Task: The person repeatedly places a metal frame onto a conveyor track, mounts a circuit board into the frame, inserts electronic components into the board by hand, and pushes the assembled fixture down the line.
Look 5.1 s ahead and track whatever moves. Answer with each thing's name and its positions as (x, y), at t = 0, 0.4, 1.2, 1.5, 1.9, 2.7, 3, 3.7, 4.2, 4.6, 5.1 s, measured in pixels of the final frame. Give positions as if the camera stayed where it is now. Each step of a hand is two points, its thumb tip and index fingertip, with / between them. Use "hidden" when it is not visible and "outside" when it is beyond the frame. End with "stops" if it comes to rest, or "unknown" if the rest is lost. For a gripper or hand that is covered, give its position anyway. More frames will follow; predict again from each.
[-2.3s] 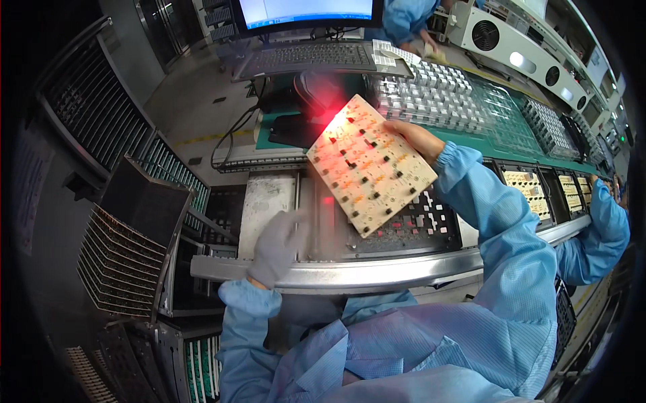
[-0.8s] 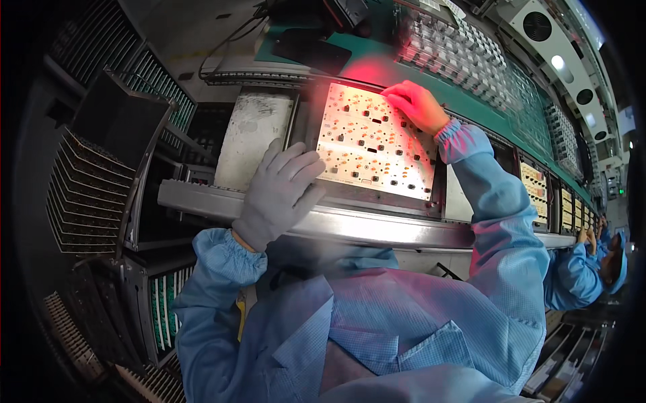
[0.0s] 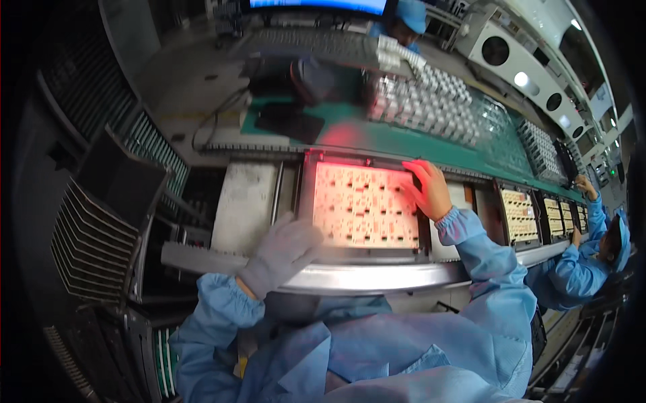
dark metal fixture frame: (365, 209) (354, 209) (358, 210) (360, 209) (350, 218) (375, 236) (377, 225) (385, 224) (386, 221) (378, 229) (378, 229)
small silver electronic component: hidden hidden hidden hidden hidden hidden (412, 169) (401, 190) (388, 191) stops
left hand: (316, 253)/(318, 239) (306, 243)/(304, 236) (321, 170)/(318, 158) (315, 168)/(312, 159) (302, 174)/(300, 169) (338, 192)/(331, 191) (333, 176)/(327, 174) (336, 177)/(330, 172) (343, 201)/(341, 187) (337, 210)/(344, 179) (331, 203)/(341, 173)
right hand: (402, 189)/(405, 167) (396, 176)/(403, 170) (405, 256)/(413, 241) (412, 250)/(416, 238) (404, 175)/(405, 167) (415, 92)/(423, 88) (420, 164)/(413, 154) (408, 193)/(405, 183) (410, 176)/(412, 173) (438, 106)/(435, 98) (438, 101)/(440, 93)

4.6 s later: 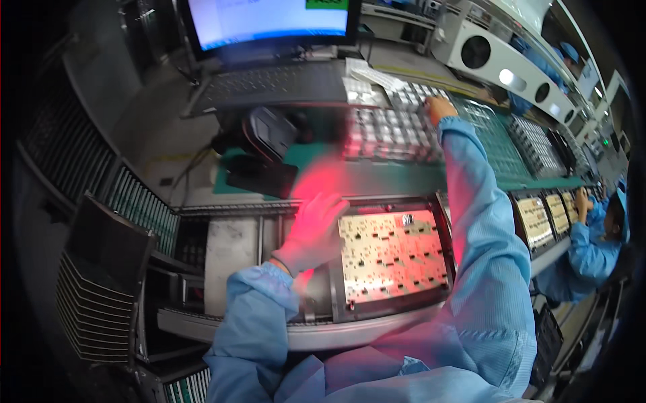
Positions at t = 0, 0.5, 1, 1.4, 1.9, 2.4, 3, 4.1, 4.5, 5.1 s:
cream circuit board: (394, 255) (394, 255) (394, 255) (394, 255) (394, 255) (394, 255) (363, 245) hidden hidden (428, 215)
dark metal fixture frame: (393, 258) (393, 258) (370, 247) (380, 247) (387, 243) (385, 246) (383, 230) hidden hidden (428, 217)
small silver electronic component: hidden (426, 93) (380, 217) (409, 223) (419, 217) (422, 224) hidden hidden hidden (444, 206)
dark metal fixture frame: hidden hidden hidden hidden hidden hidden hidden (78, 358) hidden (212, 307)
left hand: (339, 240)/(341, 204) (331, 233)/(337, 198) (302, 193)/(313, 169) (321, 194)/(325, 169) (321, 189)/(323, 167) (318, 195)/(319, 173) (276, 258)/(272, 231) unknown
right hand: (428, 107)/(425, 100) (428, 102)/(429, 93) (392, 224)/(380, 205) (409, 234)/(402, 221) (417, 228)/(414, 218) (420, 233)/(416, 223) (399, 217)/(394, 202) (295, 229)/(294, 215) (266, 324)/(251, 306) (290, 243)/(262, 242)

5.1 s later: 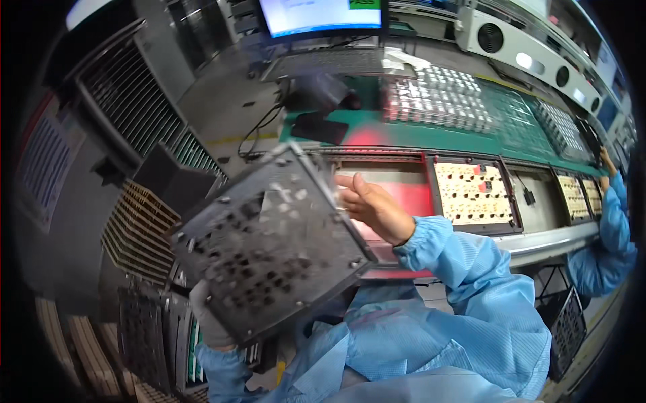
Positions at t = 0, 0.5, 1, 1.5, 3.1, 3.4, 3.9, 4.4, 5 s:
dark metal fixture frame: (271, 245) (327, 201) (331, 202) (332, 193) (333, 192) (333, 192) (333, 192) (344, 193) (342, 192)
cream circuit board: hidden hidden hidden hidden hidden (146, 159) (296, 179) (364, 145) (364, 140)
left hand: (199, 285)/(215, 267) (265, 196)/(279, 193) (280, 179)/(291, 182) (283, 175)/(292, 174) (131, 175)/(118, 176) (121, 151)/(110, 147) (324, 226)/(322, 222) (288, 194)/(287, 179) (289, 199)/(291, 182)
right hand: (358, 175)/(330, 182) (386, 147)/(379, 145) (372, 165)/(381, 152) (378, 169)/(377, 156) (387, 155)/(388, 133) (361, 187)/(356, 159) (329, 163)/(315, 160) (387, 118)/(382, 110) (381, 104)/(377, 105)

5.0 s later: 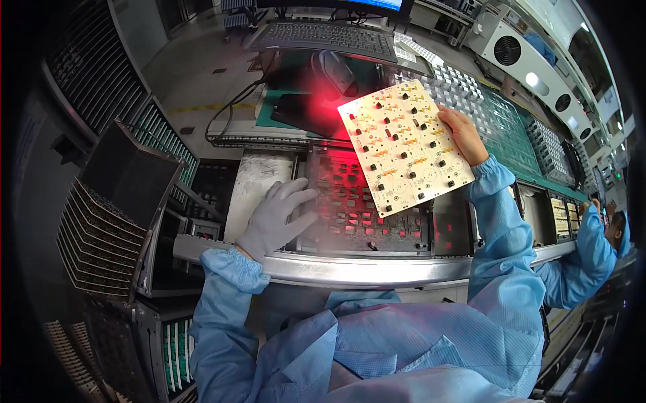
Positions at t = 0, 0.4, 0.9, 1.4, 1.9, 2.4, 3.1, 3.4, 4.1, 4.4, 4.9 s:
dark metal fixture frame: (365, 204) (372, 205) (374, 208) (377, 208) (390, 218) (391, 210) (396, 212) (398, 211) (379, 212) (387, 213) (406, 215)
cream circuit board: (406, 147) (398, 153) (387, 154) (370, 164) (390, 169) (422, 186) (416, 179) (416, 181) (410, 167) (411, 173) (422, 177)
left hand: (311, 218)/(312, 193) (312, 220)/(313, 196) (310, 221)/(310, 198) (310, 223)/(309, 200) (315, 224)/(313, 204) (353, 245)/(354, 230) (361, 177)/(351, 176) (356, 189)/(363, 161) (329, 172)/(344, 151) (343, 182)/(348, 166) (360, 187)/(357, 181)
right hand: (439, 110)/(426, 108) (426, 111)/(415, 107) (411, 111)/(401, 110) (389, 111)/(379, 110) (414, 131)/(403, 125) (455, 172)/(436, 172) (455, 165)/(440, 159) (458, 167)/(443, 158) (449, 157)/(435, 153) (450, 162)/(437, 156) (457, 169)/(443, 165)

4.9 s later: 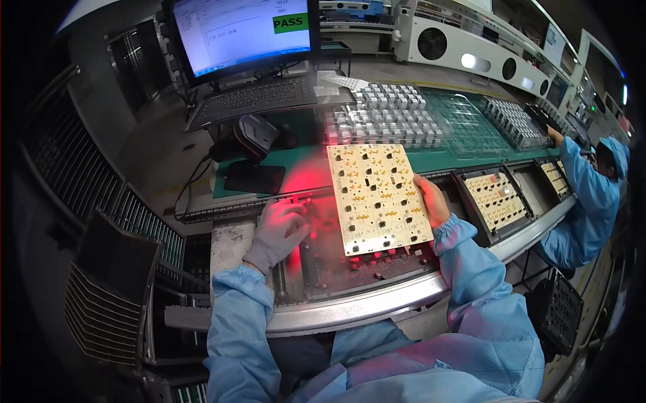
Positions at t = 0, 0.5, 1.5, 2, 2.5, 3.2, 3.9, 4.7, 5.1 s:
dark metal fixture frame: (365, 245) (364, 241) (339, 241) (337, 242) (334, 238) (335, 240) (350, 240) (320, 244) (311, 245)
cream circuit board: (378, 198) (381, 194) (378, 191) (361, 190) (329, 176) (314, 185) (287, 203) (331, 189) (321, 222)
left hand: (306, 230)/(301, 225) (311, 227)/(308, 224) (278, 220)/(270, 221) (279, 222)/(273, 217) (279, 225)/(273, 216) (278, 232)/(275, 212) (289, 238)/(289, 219) (262, 213)/(254, 221) (238, 236)/(238, 229)
right hand: (414, 177)/(399, 178) (416, 173)/(400, 173) (415, 172)/(398, 172) (400, 157)/(385, 151) (352, 130)/(343, 141) (327, 133)/(325, 136) (294, 149)/(292, 160) (343, 134)/(334, 143) (309, 173)/(305, 182)

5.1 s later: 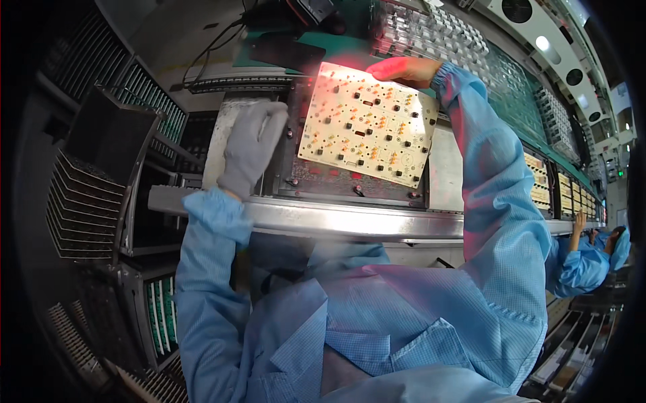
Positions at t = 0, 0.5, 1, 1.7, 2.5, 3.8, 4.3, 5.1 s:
dark metal fixture frame: (353, 146) (367, 142) (376, 147) (375, 145) (394, 150) (399, 154) (399, 160) (408, 154)
cream circuit board: (368, 125) (370, 138) (398, 147) stops
left hand: (283, 118)/(282, 111) (319, 183)/(324, 158) (306, 182)/(310, 174) (309, 177)/(319, 175) (339, 181)/(345, 173) (355, 103)/(349, 89) (360, 111)/(356, 104) (366, 104)/(366, 98)
right hand: (371, 74)/(360, 81) (383, 148)/(373, 112) (422, 135)/(425, 116) (416, 111)/(422, 109) (388, 170)/(382, 139) (457, 185)/(448, 177) (458, 45)/(454, 38) (463, 49)/(460, 42)

